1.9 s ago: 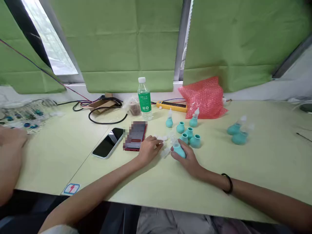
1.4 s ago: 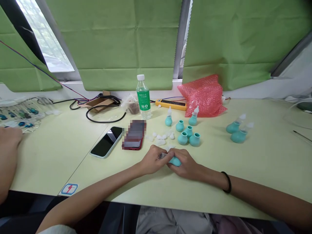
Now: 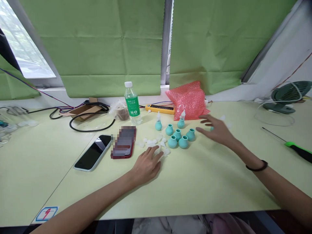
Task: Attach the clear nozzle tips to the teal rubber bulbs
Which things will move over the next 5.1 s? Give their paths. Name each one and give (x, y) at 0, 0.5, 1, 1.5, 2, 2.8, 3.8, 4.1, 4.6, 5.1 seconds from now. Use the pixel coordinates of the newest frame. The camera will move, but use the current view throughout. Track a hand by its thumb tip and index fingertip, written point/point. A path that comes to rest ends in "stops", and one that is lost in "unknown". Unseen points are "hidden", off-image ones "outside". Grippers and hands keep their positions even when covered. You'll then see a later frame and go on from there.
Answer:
teal rubber bulb: (219, 137) (220, 136) (175, 165) (166, 168) (166, 161) (166, 164) (167, 163) (169, 161) (167, 158) (165, 167)
clear nozzle tip: (225, 127) (225, 127) (165, 158) (159, 162) (163, 147) (162, 149) (163, 149) (169, 147) (160, 153) (155, 164)
left hand: (159, 162)/(164, 153) (160, 162)/(164, 154) (159, 161)/(159, 159) (151, 141)/(152, 156) (154, 150)/(157, 143) (158, 153)/(161, 154) (158, 151)/(160, 153) (156, 150)/(156, 152) (153, 148)/(154, 151) (161, 156)/(151, 168)
right hand: (199, 129)/(199, 117) (218, 134)/(224, 130) (173, 168)/(169, 166) (160, 173)/(160, 170) (163, 153)/(162, 154) (162, 157)/(164, 156) (166, 156)/(165, 153) (170, 154)/(167, 152) (160, 161)/(163, 159) (158, 172)/(159, 171)

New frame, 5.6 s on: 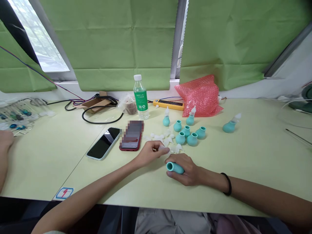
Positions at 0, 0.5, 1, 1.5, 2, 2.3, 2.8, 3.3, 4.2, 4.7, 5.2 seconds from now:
teal rubber bulb: (175, 168) (190, 143) (209, 119) (202, 124) stops
teal rubber bulb: (190, 120) (190, 120) (190, 120) (190, 120) (196, 109) (177, 160) (174, 163) (173, 161) (175, 163) (179, 159) (176, 161)
clear nozzle tip: (193, 112) (193, 112) (193, 112) (193, 112) (206, 97) (169, 141) (169, 144) (169, 142) (169, 143) (175, 140) (165, 147)
left hand: (168, 148)/(163, 154) (163, 151)/(165, 145) (164, 151)/(165, 149) (164, 151)/(165, 149) (165, 151)/(165, 148) (166, 150)/(167, 147) (168, 150)/(169, 152) (165, 148)/(168, 149) (168, 150)/(168, 152) (161, 141)/(160, 143) (159, 140)/(159, 148)
right hand: (169, 174)/(166, 168) (183, 146)/(179, 137) (206, 118)/(205, 114) (196, 116)/(199, 109) (201, 103)/(199, 102) (172, 148)/(171, 152) (171, 148)/(170, 154) (171, 147)/(170, 153) (172, 148)/(170, 155) (177, 144)/(174, 149) (166, 153)/(168, 159)

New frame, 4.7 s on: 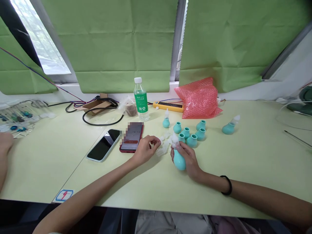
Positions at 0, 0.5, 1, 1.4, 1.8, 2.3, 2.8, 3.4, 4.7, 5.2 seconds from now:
teal rubber bulb: (179, 161) (176, 162) (176, 164) (176, 161) (174, 164) (174, 168) (194, 128) hidden hidden (188, 124)
teal rubber bulb: (166, 123) (166, 123) (166, 123) (166, 123) (166, 123) (166, 123) (166, 123) (166, 123) (176, 138) (176, 164)
clear nozzle tip: (175, 142) (165, 149) (166, 157) (170, 147) (163, 157) (164, 164) (165, 154) hidden hidden hidden
clear nozzle tip: (167, 114) (167, 114) (167, 114) (167, 114) (167, 114) (167, 114) (167, 114) (167, 114) (178, 121) (171, 145)
left hand: (161, 143)/(161, 144) (159, 142)/(160, 150) (158, 137)/(154, 150) (162, 147)/(162, 144) (171, 158)/(160, 165) (171, 160)/(159, 167) (170, 158)/(169, 153) (170, 160)/(172, 150) (163, 151)/(165, 150) (170, 156)/(170, 154)
right hand: (177, 146)/(174, 150) (166, 154)/(168, 161) (167, 160)/(169, 164) (168, 156)/(169, 158) (163, 166)/(167, 166) (162, 172)/(162, 168) (188, 124)/(184, 128) unknown

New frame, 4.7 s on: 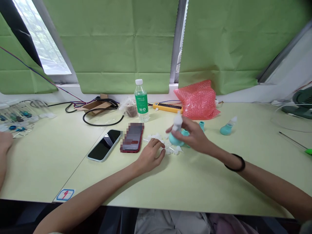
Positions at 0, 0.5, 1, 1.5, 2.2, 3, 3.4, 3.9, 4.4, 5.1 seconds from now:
teal rubber bulb: (175, 138) (176, 163) (175, 163) (175, 162) (175, 162) (177, 160) (175, 161) (175, 167) (175, 156) (175, 164)
clear nozzle tip: (178, 122) (171, 145) (170, 145) (171, 144) (170, 144) (170, 146) (164, 155) (166, 163) (166, 152) (166, 162)
left hand: (164, 151)/(165, 150) (171, 155)/(170, 154) (169, 151)/(170, 154) (169, 153)/(169, 152) (167, 150)/(165, 152) (158, 141)/(160, 141) (164, 144)/(158, 158) (160, 148)/(161, 142) (160, 143)/(161, 140) (170, 154)/(160, 165)
right hand: (172, 132)/(173, 130) (175, 149)/(173, 155) (174, 149)/(173, 155) (174, 149)/(174, 154) (175, 148)/(173, 155) (172, 151)/(171, 157) (167, 160)/(169, 165) (166, 169)/(168, 165) (166, 159)/(166, 154) (166, 168)/(168, 169)

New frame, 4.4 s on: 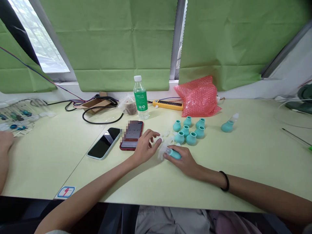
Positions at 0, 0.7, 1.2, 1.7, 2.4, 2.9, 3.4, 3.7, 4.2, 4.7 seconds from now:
teal rubber bulb: (175, 154) (175, 161) (176, 163) (188, 149) (215, 129) (212, 130) stops
teal rubber bulb: (227, 126) (227, 126) (227, 126) (227, 126) (227, 126) (227, 126) (201, 145) (183, 157) (178, 163) (179, 158)
clear nozzle tip: (165, 150) (165, 160) (165, 161) (168, 159) (169, 149) hidden hidden hidden hidden hidden
clear nozzle tip: (234, 118) (234, 118) (234, 118) (234, 118) (234, 118) (234, 118) (195, 137) (169, 150) (170, 156) (173, 147)
left hand: (160, 141)/(160, 138) (170, 152)/(159, 163) (171, 153)/(161, 165) (171, 154)/(167, 163) (166, 158)/(171, 157) (169, 159)/(172, 155) (167, 157)/(167, 156) (161, 150)/(165, 158) (161, 138)/(162, 143) (163, 144)/(165, 140)
right hand: (166, 156)/(166, 152) (166, 166)/(168, 167) (168, 168)/(176, 170) (179, 154)/(179, 151) (212, 126)/(215, 127) (232, 119)/(245, 109) unknown

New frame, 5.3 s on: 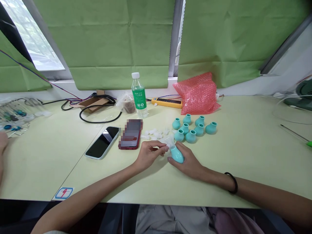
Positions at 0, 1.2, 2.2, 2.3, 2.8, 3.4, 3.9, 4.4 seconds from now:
teal rubber bulb: (177, 155) (179, 152) (178, 150) (179, 150) (177, 162) (180, 164) (175, 156) (199, 158)
clear nozzle tip: (171, 142) (170, 142) (171, 140) (172, 140) (165, 158) (160, 145) hidden hidden
left hand: (168, 148)/(168, 149) (167, 144)/(167, 146) (158, 145)/(162, 144) (159, 145)/(162, 143) (174, 160)/(164, 165) (165, 144)/(161, 150) (161, 147)/(168, 142) (164, 150)/(166, 145)
right hand: (171, 158)/(170, 152) (172, 154)/(174, 153) (171, 154)/(169, 149) (172, 154)/(170, 150) (170, 164)/(171, 164) (173, 168)/(173, 165) (171, 158)/(167, 153) (190, 153)/(186, 145)

